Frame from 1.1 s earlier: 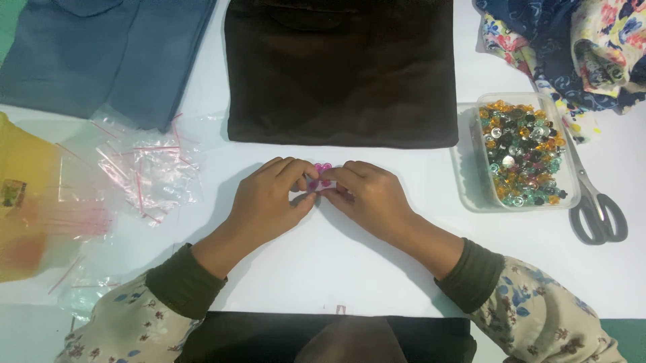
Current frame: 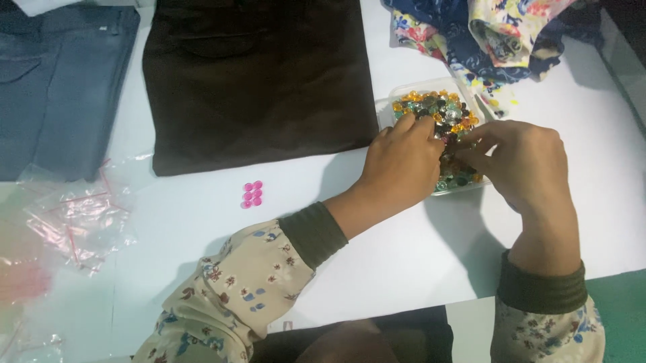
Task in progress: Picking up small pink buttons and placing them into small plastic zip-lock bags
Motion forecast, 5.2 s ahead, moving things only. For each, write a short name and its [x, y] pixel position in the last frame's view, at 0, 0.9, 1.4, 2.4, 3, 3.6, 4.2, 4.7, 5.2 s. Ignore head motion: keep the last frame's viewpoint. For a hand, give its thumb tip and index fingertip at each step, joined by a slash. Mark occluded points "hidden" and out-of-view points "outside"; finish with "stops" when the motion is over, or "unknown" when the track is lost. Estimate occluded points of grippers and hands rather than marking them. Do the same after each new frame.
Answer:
small pink button: hidden hidden [258, 211] [245, 220] [233, 222] [221, 225] [221, 225] [221, 225] hidden
small pink button: hidden [449, 143] [306, 193] [263, 216] [263, 213] stops
small clear zip-lock bag: hidden hidden hidden hidden hidden hidden [81, 252] [65, 261] [38, 225]
left hand: [435, 154]/[433, 156] [433, 146]/[434, 139] [258, 221]/[254, 211] [241, 224]/[235, 211] [95, 237]/[88, 227] [74, 276]/[33, 249] [83, 260]/[71, 248] [55, 260]/[52, 256] [9, 231]/[5, 226]
right hand: [464, 154]/[463, 144] [446, 139]/[459, 131] [308, 196]/[301, 186] [257, 217]/[252, 207] [165, 236]/[148, 230] [94, 257]/[83, 241] [93, 249]/[98, 248] [64, 247]/[62, 249] [65, 213]/[62, 207]

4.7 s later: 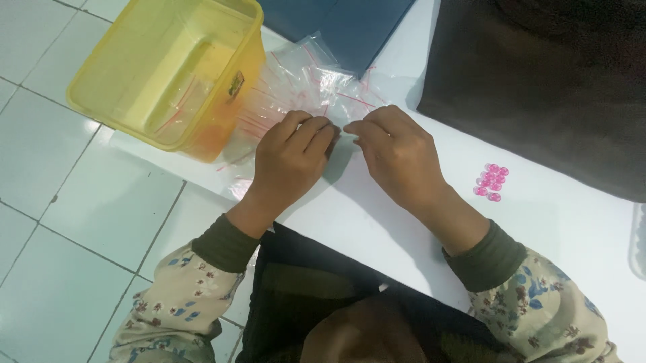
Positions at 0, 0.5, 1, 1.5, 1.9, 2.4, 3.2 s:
small clear zip-lock bag: [343, 139] [413, 106] [529, 139] [507, 169] [496, 187] [496, 179] [510, 155]
left hand: [328, 132]/[334, 128] [395, 98]/[397, 92] [546, 116]/[545, 111] [519, 171]/[498, 158] [525, 193]/[491, 171] [524, 191]/[522, 159] [517, 178]/[501, 127]
right hand: [357, 128]/[357, 129] [437, 109]/[437, 102] [523, 147]/[528, 143] [528, 163]/[541, 144] [518, 183]/[521, 179] [518, 187]/[518, 183] [497, 198]/[500, 187]

